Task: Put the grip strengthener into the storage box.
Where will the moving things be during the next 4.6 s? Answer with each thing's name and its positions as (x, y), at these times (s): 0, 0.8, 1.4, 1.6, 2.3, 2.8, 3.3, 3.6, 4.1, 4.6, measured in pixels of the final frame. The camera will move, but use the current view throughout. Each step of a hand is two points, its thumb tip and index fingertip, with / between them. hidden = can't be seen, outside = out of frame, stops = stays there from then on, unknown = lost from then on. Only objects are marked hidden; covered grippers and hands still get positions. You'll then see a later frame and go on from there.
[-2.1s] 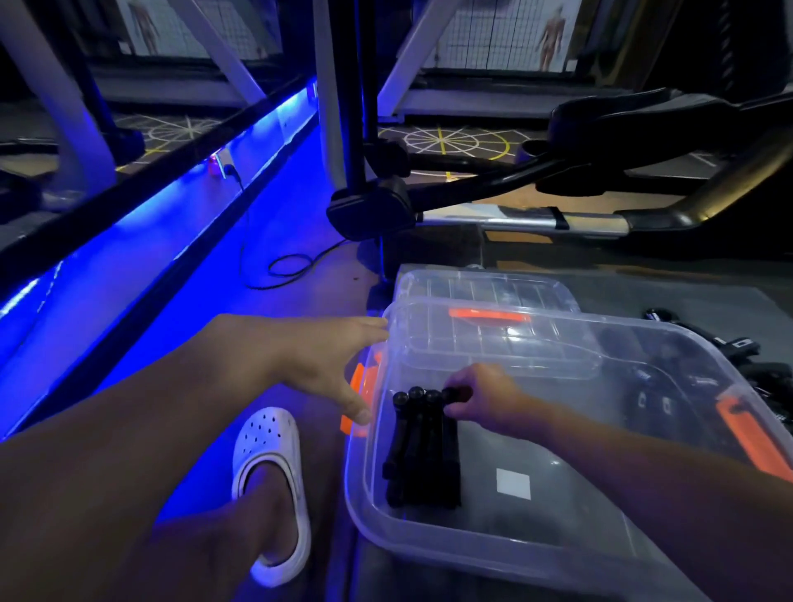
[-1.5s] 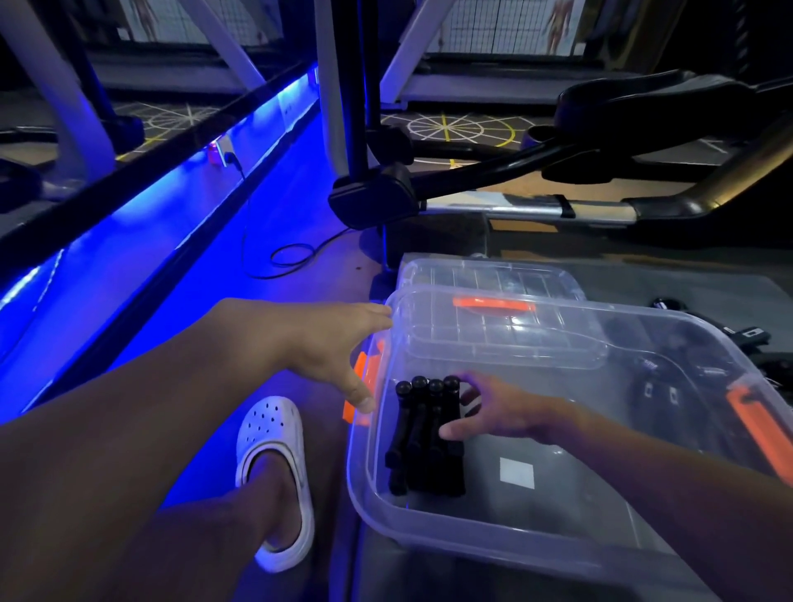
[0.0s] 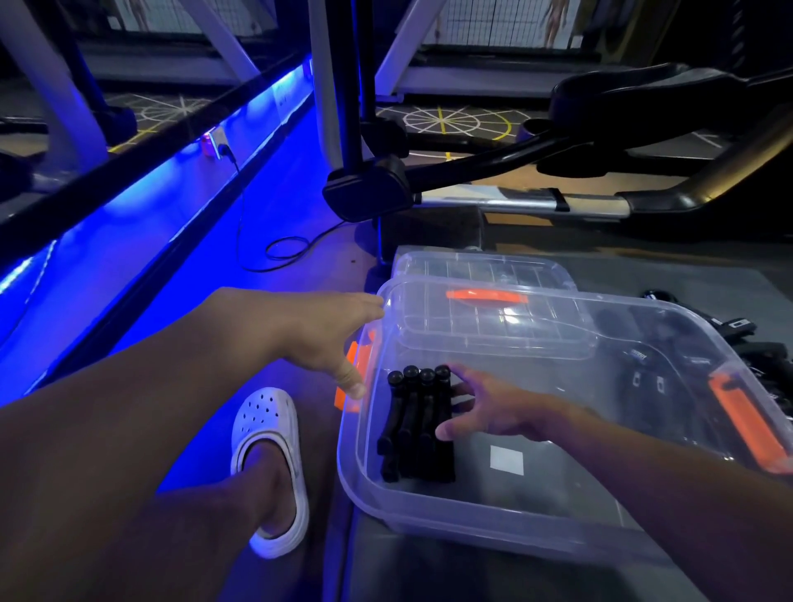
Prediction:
black grip strengthener: hidden hidden (768, 559) (768, 559) (768, 559) (753, 552) outside outside outside (679, 346)
left hand: (366, 388)/(388, 300) (387, 378)/(404, 304) (714, 395)/(705, 358) outside outside outside outside outside outside (564, 302)/(598, 243)
right hand: (435, 441)/(435, 373) (452, 417)/(456, 359) (745, 314)/(733, 328) outside (733, 561)/(750, 500) (712, 578)/(729, 503) (757, 590)/(770, 518) outside outside (681, 431)/(646, 312)

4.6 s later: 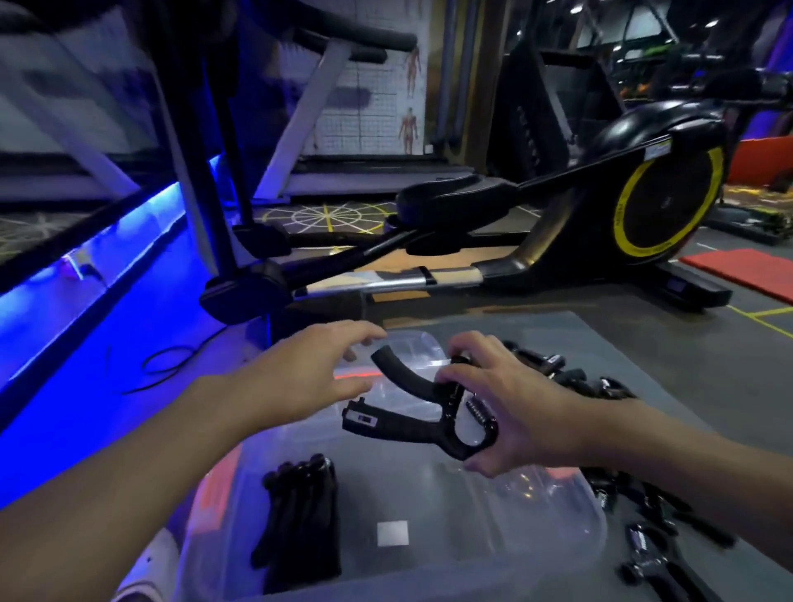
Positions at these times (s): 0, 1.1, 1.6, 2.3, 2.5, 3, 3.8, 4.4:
black grip strengthener: (424, 407) (349, 396) (360, 389) (378, 418) (380, 420) (353, 471) (350, 511) (345, 513)
left hand: (374, 382)/(391, 332) (337, 385)/(349, 364) (358, 396)/(370, 373) (380, 418)/(392, 401) (365, 426)/(374, 394) (247, 452)/(259, 425) (245, 476)/(258, 446) (248, 481)/(264, 444)
right hand: (459, 468)/(427, 379) (388, 370)/(404, 327) (390, 356)/(400, 341) (383, 373)/(392, 363) (378, 374)/(385, 366) (342, 433)/(336, 428) (351, 477)/(348, 461) (329, 488)/(336, 461)

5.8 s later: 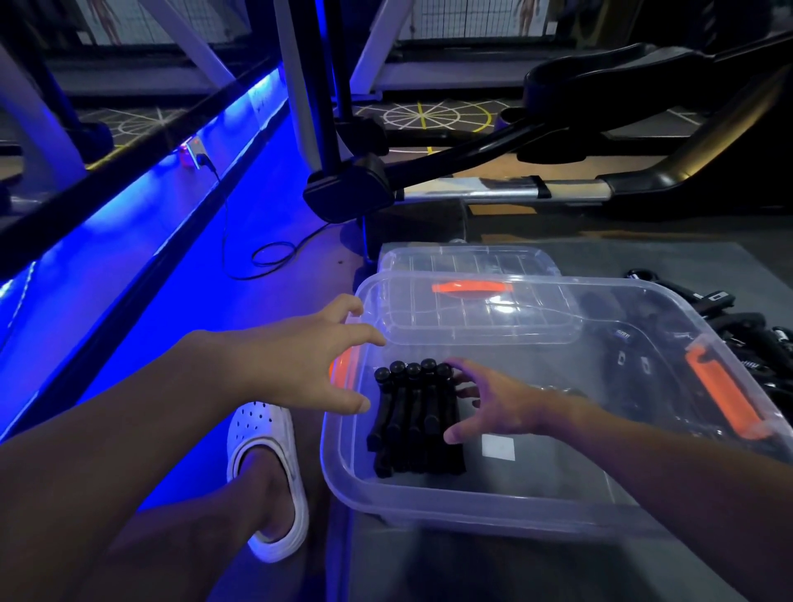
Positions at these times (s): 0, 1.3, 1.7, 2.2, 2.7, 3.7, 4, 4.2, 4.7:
left hand: (368, 407)/(387, 342) outside outside outside outside outside (766, 357)/outside (686, 328)/(697, 264) (557, 291)/(557, 266)
right hand: (442, 444)/(440, 364) outside (705, 455)/(722, 419) (704, 461)/(700, 438) (718, 478)/(736, 486) outside outside outside (614, 241)/(616, 252)

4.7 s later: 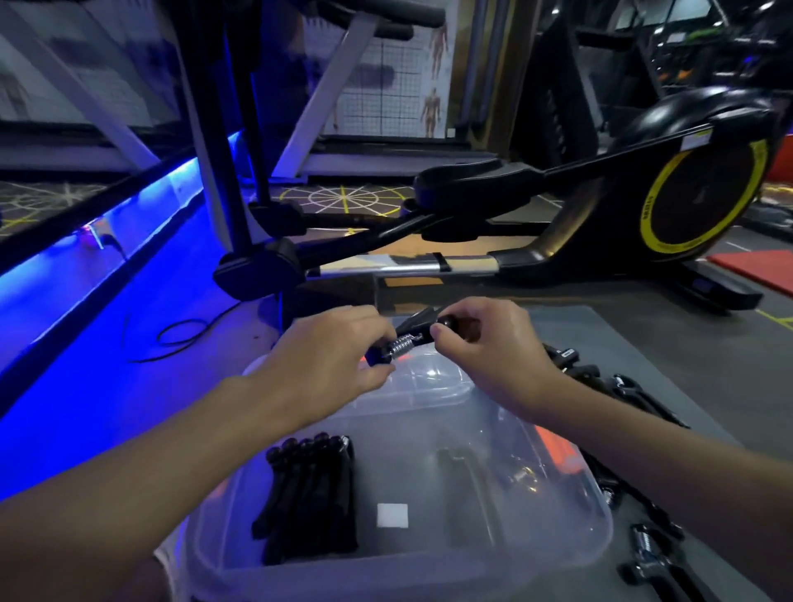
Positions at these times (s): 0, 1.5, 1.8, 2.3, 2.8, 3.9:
black grip strengthener: (406, 338) (402, 411) (402, 419) (374, 438) (332, 465) (336, 482)
left hand: (395, 368)/(395, 347) (400, 349)/(392, 336) (398, 349)/(399, 336) (392, 369)/(389, 352) (278, 430)/(286, 392) (232, 445)/(256, 374)
right hand: (433, 326)/(435, 334) (404, 374)/(410, 375) (398, 373)/(400, 346) (386, 385)/(387, 373) (356, 430)/(359, 425) (346, 466)/(360, 456)

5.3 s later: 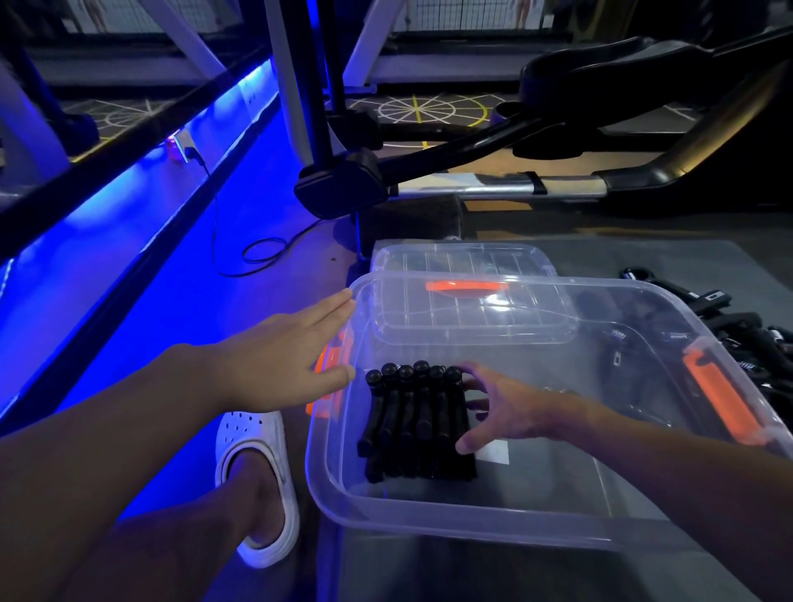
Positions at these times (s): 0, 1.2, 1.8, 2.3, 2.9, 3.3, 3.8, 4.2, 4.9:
black grip strengthener: outside outside outside outside outside (730, 324) (535, 315) (503, 339) (489, 363)
left hand: (355, 374)/(359, 295) outside outside outside outside (735, 310)/(739, 252) (517, 283)/(529, 266) (498, 301)/(511, 287) (493, 324)/(496, 296)
right hand: (460, 450)/(450, 370) outside outside outside outside (711, 343)/(730, 286) (513, 318)/(530, 289) (490, 316)/(500, 296) (472, 333)/(478, 328)

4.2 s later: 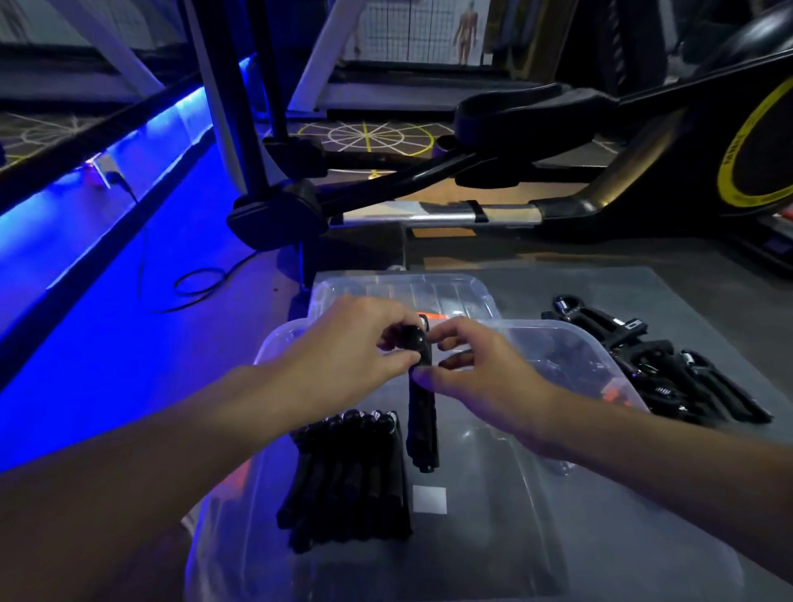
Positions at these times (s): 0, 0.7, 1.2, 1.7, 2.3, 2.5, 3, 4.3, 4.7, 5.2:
black grip strengthener: (421, 395) (404, 427) (420, 433) (423, 478) (414, 476) (412, 476) (422, 477) stops
left hand: (415, 355)/(428, 339) (409, 381)/(412, 351) (350, 384)/(366, 325) (349, 393)/(360, 317) (342, 393)/(364, 317) (346, 392)/(364, 318) (346, 396)/(367, 322) (402, 356)/(414, 290) (606, 401)/(614, 341) (780, 601)/(747, 490)
right hand: (408, 371)/(420, 348) (389, 390)/(399, 382) (413, 409)/(413, 369) (408, 455)/(405, 421) (399, 452)/(399, 426) (394, 443)/(400, 423) (398, 428)/(403, 432) (446, 400)/(447, 398) (642, 340)/(638, 339) (733, 474)/(745, 473)

